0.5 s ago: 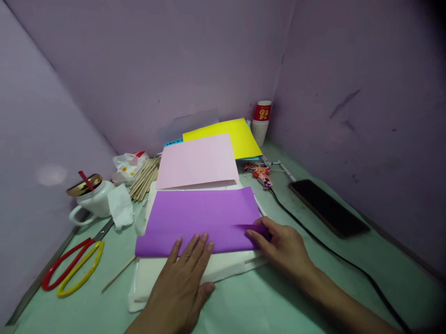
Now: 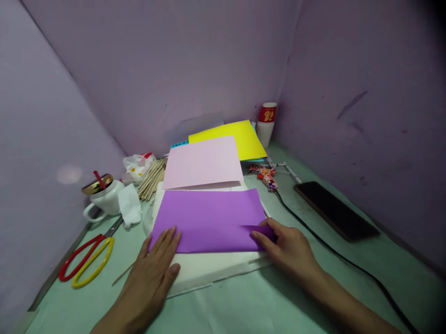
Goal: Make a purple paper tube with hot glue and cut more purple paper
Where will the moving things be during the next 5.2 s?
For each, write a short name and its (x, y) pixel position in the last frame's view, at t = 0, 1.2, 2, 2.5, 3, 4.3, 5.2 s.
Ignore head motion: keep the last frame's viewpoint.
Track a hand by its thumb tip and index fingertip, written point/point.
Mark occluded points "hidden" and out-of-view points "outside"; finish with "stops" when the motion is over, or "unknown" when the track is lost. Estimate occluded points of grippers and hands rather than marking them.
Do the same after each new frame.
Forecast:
purple paper sheet: (210, 221) (227, 223) (227, 222) (230, 220) (230, 221) (225, 231) (222, 218)
left hand: (174, 266)/(181, 236) (199, 279)/(208, 243) (200, 275)/(214, 246) (201, 280)/(218, 244) (203, 280)/(219, 255) (199, 290)/(218, 270) (201, 245)/(185, 272)
right hand: (254, 232)/(257, 235) (224, 332)/(203, 264) (231, 301)/(206, 280) (233, 291)/(207, 273) (227, 287)/(223, 284) (269, 260)/(252, 258) (251, 233)/(266, 248)

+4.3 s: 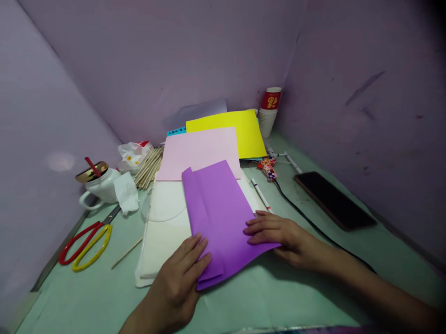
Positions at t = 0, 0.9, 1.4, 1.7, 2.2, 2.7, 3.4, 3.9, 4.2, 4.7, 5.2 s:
purple paper sheet: (222, 219) (219, 207) (220, 205) (220, 199) (216, 200) (211, 191) (211, 193) (213, 198) (215, 202) (219, 218) (211, 223)
left hand: (196, 274)/(214, 256) (198, 233)/(182, 257) (200, 222)/(185, 244) (195, 226)/(190, 244) (195, 241)/(197, 231) (194, 215)/(193, 230) (185, 203)/(189, 204) (202, 198)/(196, 199) (193, 201)/(192, 200) (189, 198)/(185, 200) (181, 198)/(183, 189)
right hand: (265, 247)/(248, 245) (248, 222)/(262, 235) unknown

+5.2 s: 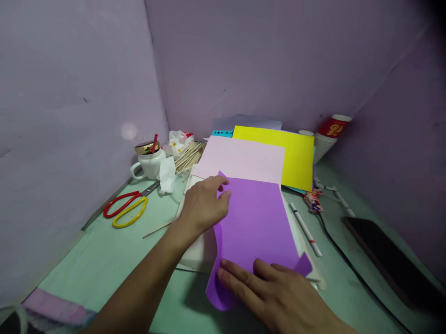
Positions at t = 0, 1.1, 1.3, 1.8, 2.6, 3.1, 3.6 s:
purple paper sheet: (255, 232) (232, 205) (232, 203) (228, 202) (228, 205) (234, 208) (230, 220)
left hand: (226, 195)/(227, 188) (218, 234)/(213, 235) (218, 233)/(211, 236) (215, 226)/(208, 223) (217, 246)/(219, 241) (231, 288)/(245, 247) (214, 266)/(227, 254)
right hand: (245, 296)/(220, 275) (246, 233)/(238, 221) (251, 241)/(237, 230) (240, 245)/(233, 224) (241, 247)/(232, 228) (241, 255)/(238, 257) (298, 267)/(280, 256)

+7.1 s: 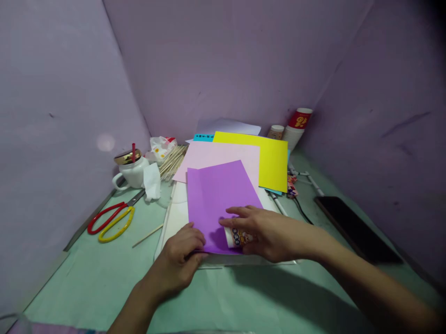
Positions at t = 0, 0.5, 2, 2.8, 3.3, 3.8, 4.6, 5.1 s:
purple paper sheet: (220, 202) (224, 202) (212, 202) (212, 202) (212, 207) (224, 205) (222, 209) (208, 202)
small cartoon-printed paper cup: (240, 236) (230, 237) (243, 233) (264, 236) (262, 236) (266, 232) (273, 216) hidden
left hand: (203, 251)/(208, 257) (203, 244)/(204, 255) (239, 256)/(246, 225) (251, 253)/(268, 230) (247, 249)/(262, 228) (249, 234)/(257, 226) (259, 240)/(267, 219) unknown
right hand: (243, 249)/(219, 224) (235, 253)/(219, 227) (285, 256)/(273, 229) (274, 253)/(277, 253) (292, 268)/(298, 223) (267, 246)/(260, 226) (288, 230)/(272, 204) (273, 207)/(273, 198)

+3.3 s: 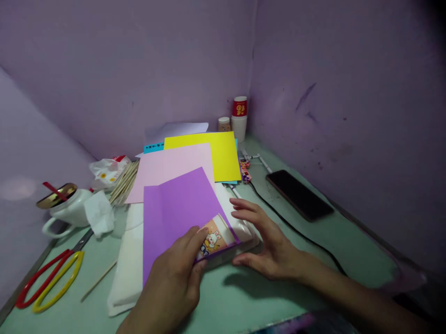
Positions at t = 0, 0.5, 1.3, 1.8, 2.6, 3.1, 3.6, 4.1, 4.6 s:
purple paper sheet: (181, 217) (187, 212) (197, 209) (199, 207) (208, 199) (199, 201) (203, 197) (206, 201) (207, 199)
small cartoon-printed paper cup: (213, 238) (213, 234) (219, 214) hidden hidden hidden hidden (236, 221) (239, 228)
left hand: (198, 258)/(209, 231) (197, 242)/(207, 229) (208, 244)/(210, 220) unknown
right hand: (233, 264)/(231, 217) (214, 247)/(208, 228) (227, 225)/(216, 202) (228, 200)/(228, 191) (222, 249)/(214, 214) (219, 246)/(217, 225) (222, 237)/(215, 208) (228, 191)/(227, 190) (235, 200)/(232, 201)

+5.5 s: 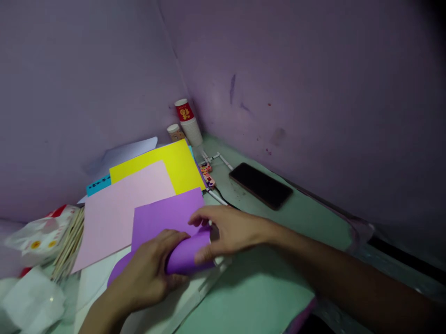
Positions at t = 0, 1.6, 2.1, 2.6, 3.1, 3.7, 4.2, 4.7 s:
purple paper sheet: (169, 230) (170, 236) (175, 235) (178, 235) (166, 235) (166, 231) (167, 231) (164, 238)
small cartoon-printed paper cup: hidden (200, 130) (166, 115) (171, 133) (163, 136) stops
left hand: (182, 275)/(193, 239) (185, 265)/(193, 246) unknown
right hand: (193, 262)/(188, 227) (202, 125)/(203, 124) (163, 124)/(171, 117) (168, 135)/(177, 128) (193, 295)/(186, 246) (188, 244)/(197, 241) (192, 222)/(203, 212) (187, 252)/(195, 225)

